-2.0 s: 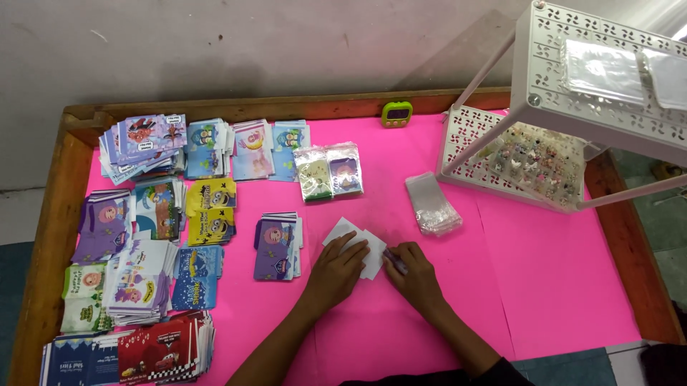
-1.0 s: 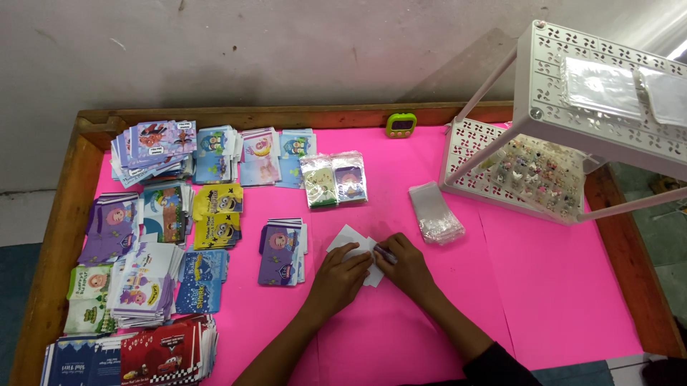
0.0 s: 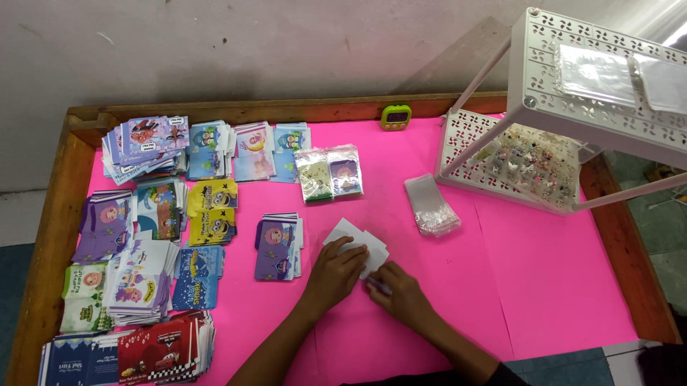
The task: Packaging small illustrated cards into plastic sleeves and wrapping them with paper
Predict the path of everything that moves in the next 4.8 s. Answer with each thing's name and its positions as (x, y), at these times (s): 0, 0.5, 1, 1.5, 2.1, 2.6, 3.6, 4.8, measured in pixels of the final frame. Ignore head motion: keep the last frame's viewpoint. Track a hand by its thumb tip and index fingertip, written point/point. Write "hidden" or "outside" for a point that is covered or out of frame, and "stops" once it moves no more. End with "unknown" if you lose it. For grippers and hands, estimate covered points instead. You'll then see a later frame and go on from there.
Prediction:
small purple creasing tool: (378, 285) (375, 238) (394, 260) (391, 259) (378, 241) (375, 286) (393, 256) (387, 249)
left hand: (362, 264)/(367, 254) (363, 264)/(368, 255) (363, 262)/(360, 238) (362, 263)/(363, 237) (361, 263)/(363, 244) (363, 264)/(356, 234) stops
right hand: (369, 287)/(370, 280) (364, 237)/(369, 230) (383, 261)/(389, 255) (379, 259)/(384, 252) (367, 241)/(373, 233) (367, 287)/(368, 281) (381, 257)/(389, 250) (376, 249)/(382, 241)

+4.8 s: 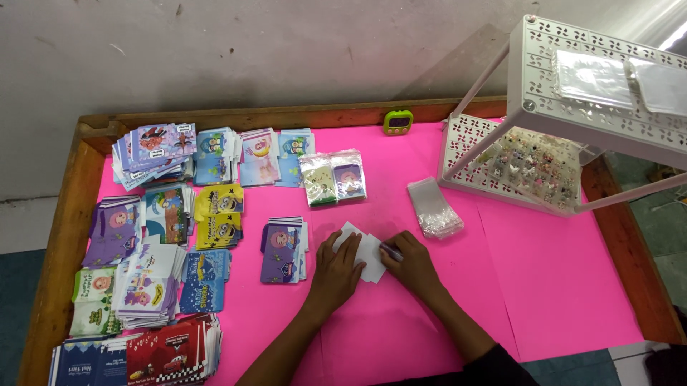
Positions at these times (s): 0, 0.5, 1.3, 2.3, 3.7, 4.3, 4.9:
small purple creasing tool: (391, 252) (381, 290) (382, 248) (382, 248) (379, 244) (396, 274) (388, 252)
left hand: (363, 260)/(360, 236) (362, 262)/(361, 247) (364, 261)/(363, 241) (362, 262)/(364, 252) stops
right hand: (379, 252)/(386, 245) (371, 292)/(373, 286) (372, 249)/(378, 242) (373, 248)/(379, 242) (370, 244)/(376, 238) (384, 273)/(390, 268) (378, 253)/(384, 246)

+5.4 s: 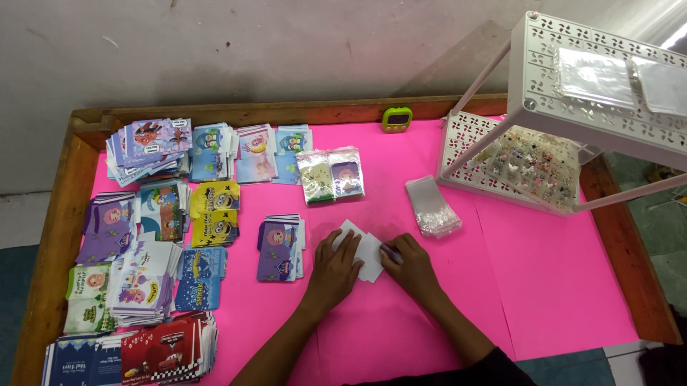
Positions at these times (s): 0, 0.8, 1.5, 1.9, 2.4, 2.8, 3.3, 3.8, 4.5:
small purple creasing tool: (391, 253) (383, 247) (388, 276) (394, 268) (437, 246) (447, 249) stops
left hand: (361, 260)/(359, 238) (360, 260)/(359, 245) (361, 259)/(360, 243) (360, 261)/(360, 248) (371, 280)/(368, 255) (372, 282)/(369, 257) (366, 272)/(369, 257) (364, 269)/(369, 253) (364, 276)/(369, 271)
right hand: (380, 254)/(387, 247) (373, 248)/(379, 242) (379, 274)/(384, 270) (383, 266)/(389, 260) (427, 250)/(437, 241) (437, 253)/(455, 243) (389, 273)/(392, 261) (381, 260)/(385, 258) (389, 252)/(390, 250)

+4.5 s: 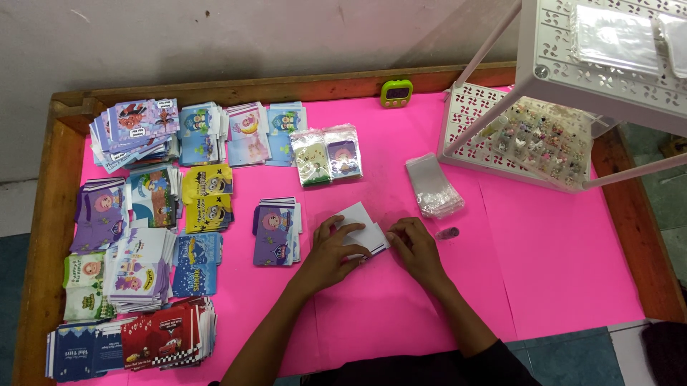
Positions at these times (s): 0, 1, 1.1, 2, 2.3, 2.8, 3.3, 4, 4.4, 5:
left hand: (363, 260)/(368, 255) (358, 262)/(369, 255) (357, 263)/(370, 254) (353, 266)/(367, 249) (353, 265)/(367, 249) (352, 265)/(367, 249) (352, 263)/(367, 242) (353, 264)/(366, 241) stops
right hand: (389, 235)/(390, 232) (381, 246)/(385, 239) (384, 243)/(388, 235) (365, 268)/(374, 276) (373, 262)/(381, 271) (391, 250)/(399, 259) (365, 265)/(372, 275) (364, 264)/(373, 273) (384, 250)/(392, 259) (394, 241)/(400, 248)

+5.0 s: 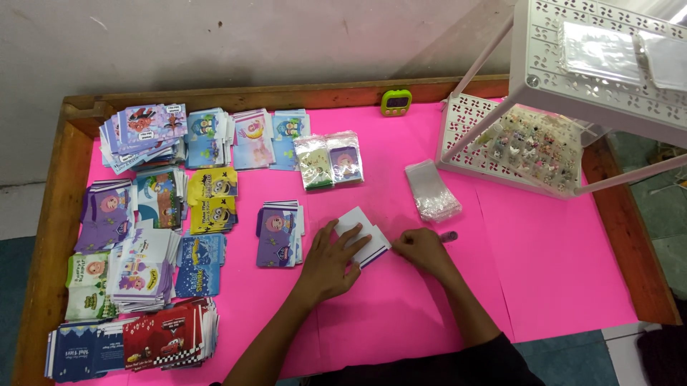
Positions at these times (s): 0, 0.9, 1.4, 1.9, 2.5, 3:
white-backed paper envelope: (362, 237) (362, 251) stops
left hand: (354, 266)/(368, 239) (368, 244)/(370, 231) (370, 246)/(370, 236) (366, 247)/(371, 235) (361, 251)/(367, 239) (360, 252)/(364, 241)
right hand: (394, 244)/(400, 252) (379, 244)/(378, 233) (390, 245)/(381, 236) (396, 250)/(382, 235) (374, 231)/(380, 244) (364, 231)/(370, 243)

